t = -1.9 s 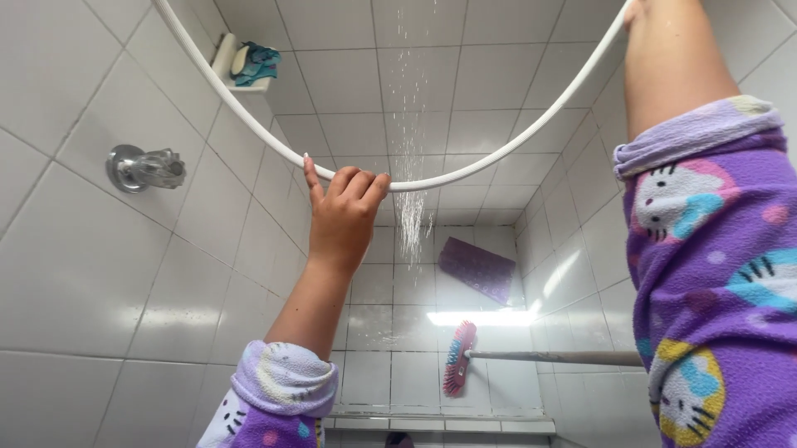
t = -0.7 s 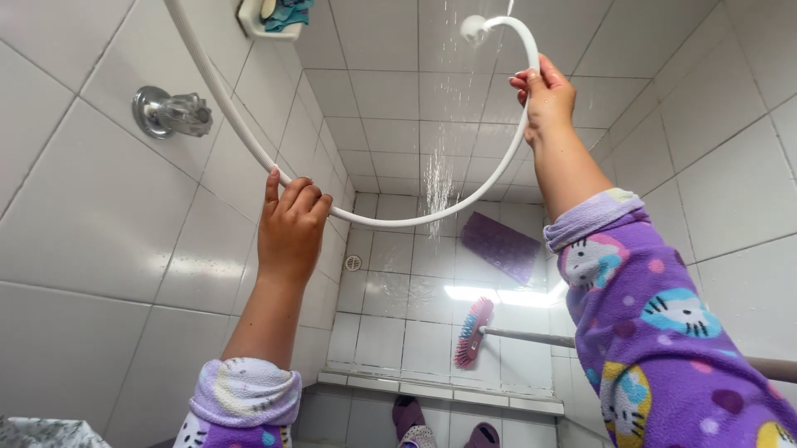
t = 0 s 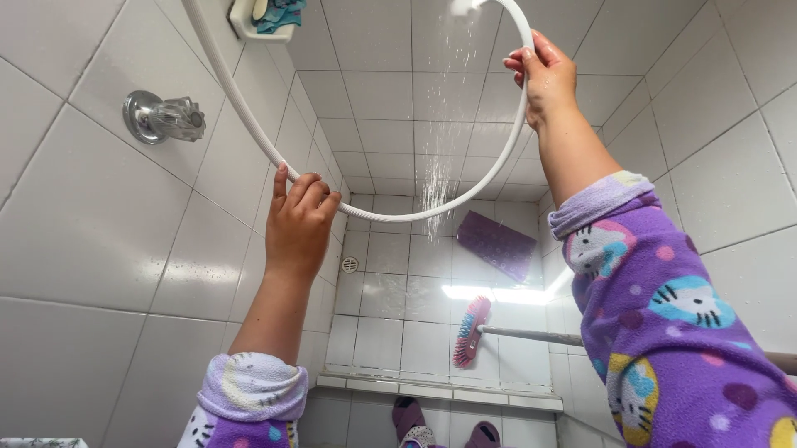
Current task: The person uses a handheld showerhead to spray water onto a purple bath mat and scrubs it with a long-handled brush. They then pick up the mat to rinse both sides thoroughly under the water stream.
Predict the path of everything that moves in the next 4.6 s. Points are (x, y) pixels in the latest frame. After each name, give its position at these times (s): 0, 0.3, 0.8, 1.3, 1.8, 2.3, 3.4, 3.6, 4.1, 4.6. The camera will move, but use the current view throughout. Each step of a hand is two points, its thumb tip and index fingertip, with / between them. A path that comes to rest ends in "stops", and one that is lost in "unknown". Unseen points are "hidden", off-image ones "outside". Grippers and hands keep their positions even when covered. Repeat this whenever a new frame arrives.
white handheld showerhead with hose: (463, 6) outside (399, 17) (393, 33) outside outside (571, 52) (633, 38) (637, 88) (477, 80)
left hand: (330, 202)/(336, 199) (312, 200)/(320, 196) (300, 199)/(305, 195) (282, 197)/(286, 194) (270, 195)/(274, 191) (270, 193)/(276, 191) (407, 195)/(410, 196) (443, 194)/(446, 193) (457, 204)/(457, 202) (368, 207)/(371, 208)
right hand: (528, 49)/(525, 29) (493, 41)/(490, 21) (461, 44)/(456, 26) (436, 57)/(429, 39) (419, 36)/(415, 12) (411, 39)/(407, 16) (595, 94)/(601, 75) (652, 89)/(657, 69) (649, 123)/(652, 107) (530, 120)/(531, 104)

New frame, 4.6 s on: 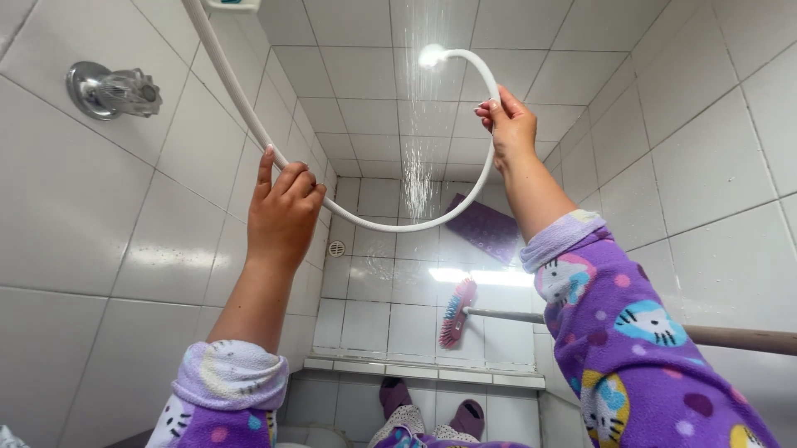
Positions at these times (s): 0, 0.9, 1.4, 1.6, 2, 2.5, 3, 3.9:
white handheld showerhead with hose: (432, 56) (618, 84) (679, 138) (666, 160) (619, 207) (530, 236) (402, 192) hidden
left hand: (314, 193)/(318, 193) (422, 190)/(423, 191) (461, 210)/(462, 208) (466, 244)/(467, 242) (471, 317)/(462, 316) (432, 361)/(414, 347) (338, 359)/(329, 341) (222, 270)/(213, 251)
right hand: (495, 100)/(497, 82) (638, 139)/(642, 120) (672, 196)/(682, 179) (661, 215)/(671, 200) (628, 239)/(628, 226) (571, 238)/(555, 236) (458, 199)/(442, 198) (260, 14)/(236, 2)

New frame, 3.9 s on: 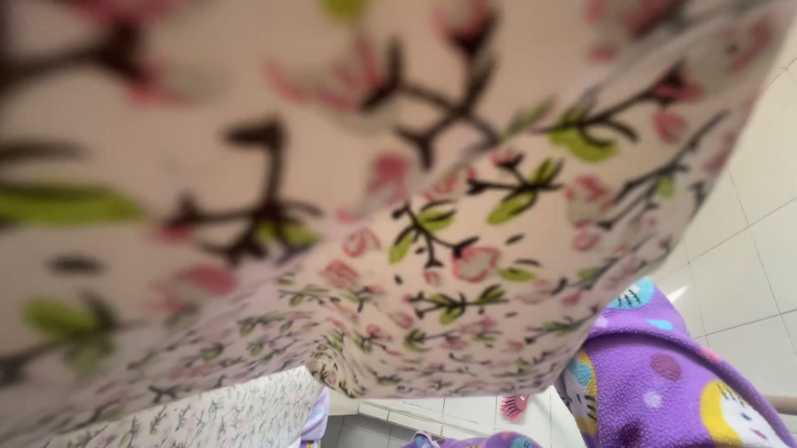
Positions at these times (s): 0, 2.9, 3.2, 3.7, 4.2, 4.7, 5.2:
white handheld showerhead with hose: hidden (401, 87) (390, 95) (321, 116) (337, 192) (395, 210) (484, 229)
left hand: (349, 251)/(344, 234) (342, 189)/(345, 178) (339, 207)/(343, 196) (331, 273)/(335, 260) (324, 323)/(338, 314) (378, 354)/(377, 342) (468, 364)/(458, 350)
right hand: (430, 48)/(413, 41) (392, 30)/(389, 43) (371, 43)/(372, 56) (377, 122)/(363, 119) (388, 191)/(374, 192) (440, 223)/(427, 223) (514, 247)/(505, 245)

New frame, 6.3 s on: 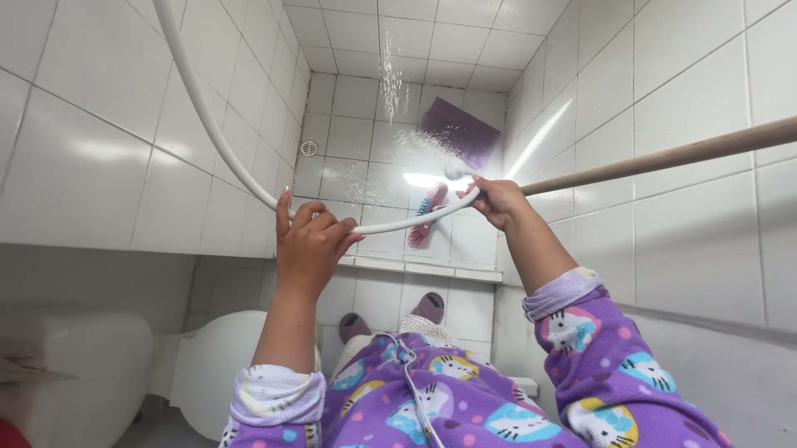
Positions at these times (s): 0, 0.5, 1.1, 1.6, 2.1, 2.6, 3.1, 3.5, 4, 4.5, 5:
white handheld showerhead with hose: (456, 169) (457, 195) (455, 226) (393, 177) (447, 151) (433, 170) (418, 167) (410, 162) (399, 171) (368, 188) (323, 200)
long-handled pink brush: (427, 214) (427, 214) (427, 214) (427, 214) (427, 214) (431, 205) (413, 192) (383, 189) (367, 188) (375, 188) (374, 191)
left hand: (361, 234)/(352, 225) (343, 240)/(338, 230) (336, 248)/(333, 237) (364, 227)/(364, 208) (396, 190)/(394, 176) (397, 196)/(390, 187) (382, 197)/(377, 188) (375, 195)/(371, 182) (360, 198)/(357, 188) (340, 209)/(337, 201) (293, 216)/(296, 218)
right hand: (478, 174)/(471, 182) (472, 207)/(464, 214) (471, 229)/(462, 235) (380, 198)/(377, 208) (508, 193)/(505, 188) (587, 135)/(591, 139) (561, 125)/(562, 129) (517, 137)/(525, 140) (503, 139)/(513, 141) (527, 119)/(539, 120) (536, 134)/(542, 135)

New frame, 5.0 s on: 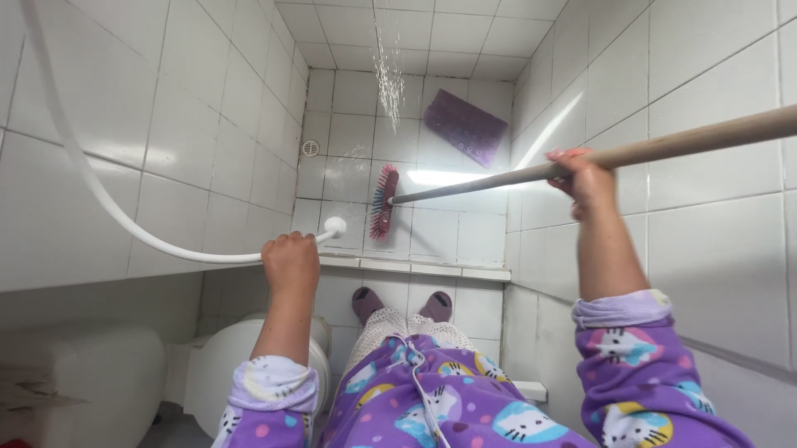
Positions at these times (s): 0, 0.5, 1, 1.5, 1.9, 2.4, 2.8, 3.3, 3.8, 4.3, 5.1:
white handheld showerhead with hose: (335, 227) (304, 226) (273, 229) (354, 234) (417, 242) (469, 237) (489, 213) (455, 170) (450, 169) (456, 146) (486, 130)
long-handled pink brush: (384, 202) (353, 214) (335, 212) (401, 212) (459, 206) (513, 211) (520, 205) (492, 207) (493, 196) (493, 130) (502, 68)
purple bath mat: (466, 127) (466, 127) (466, 127) (466, 127) (466, 127) (466, 127) (466, 127) (466, 127) (466, 127) (466, 127) (473, 111)
left hand: (305, 245)/(308, 246) (273, 251)/(277, 256) (254, 255)/(256, 262) (324, 249)/(325, 254) (382, 252)/(383, 257) (439, 246)/(440, 245) (454, 229)/(453, 225) (425, 198)/(419, 190) (418, 195)/(413, 186) (424, 173)/(420, 163) (454, 164)/(450, 154)
right hand: (552, 154)/(559, 155) (489, 172)/(497, 174) (471, 176)/(480, 180) (542, 187)/(552, 190) (606, 199)/(617, 205) (650, 205)/(661, 214) (649, 201)/(658, 210) (658, 178)/(665, 185) (645, 156)/(658, 157) (658, 84)/(677, 73) (606, 99)/(604, 109)

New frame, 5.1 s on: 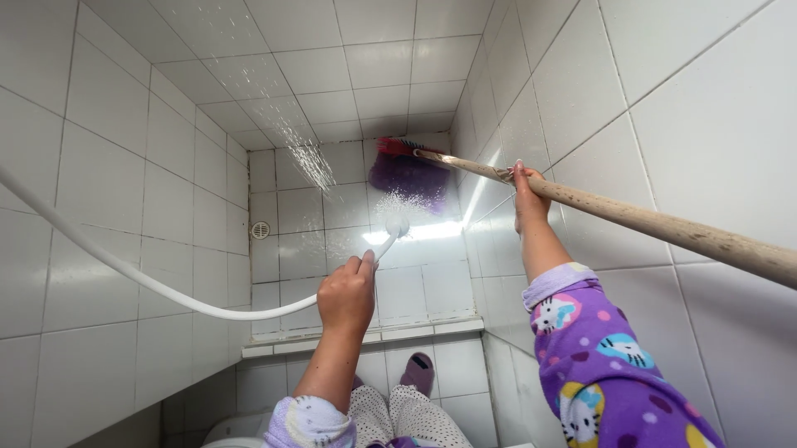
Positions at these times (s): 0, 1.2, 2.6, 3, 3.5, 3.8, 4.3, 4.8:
white handheld showerhead with hose: (397, 225) (372, 268) (366, 254) (367, 256) (367, 249) (378, 241) (422, 186) (448, 135)
long-handled pink brush: (411, 151) (387, 250) (424, 289) (418, 288) (416, 291) (398, 294) stops
purple bath mat: (408, 177) (368, 278) stops
left hand: (373, 266)/(368, 256) (341, 298)/(344, 287) (336, 293)/(331, 282) (336, 293)/(330, 281) (327, 297)/(330, 280) (342, 302)/(347, 275) (323, 310)/(332, 294) (268, 294)/(255, 279)
right hand: (512, 165)/(513, 173) (488, 180)/(489, 192) (552, 192)/(570, 192) (556, 209)/(574, 212) (553, 221)/(573, 233) (440, 260)/(429, 277) (440, 204)/(432, 206) (479, 145)/(474, 148)

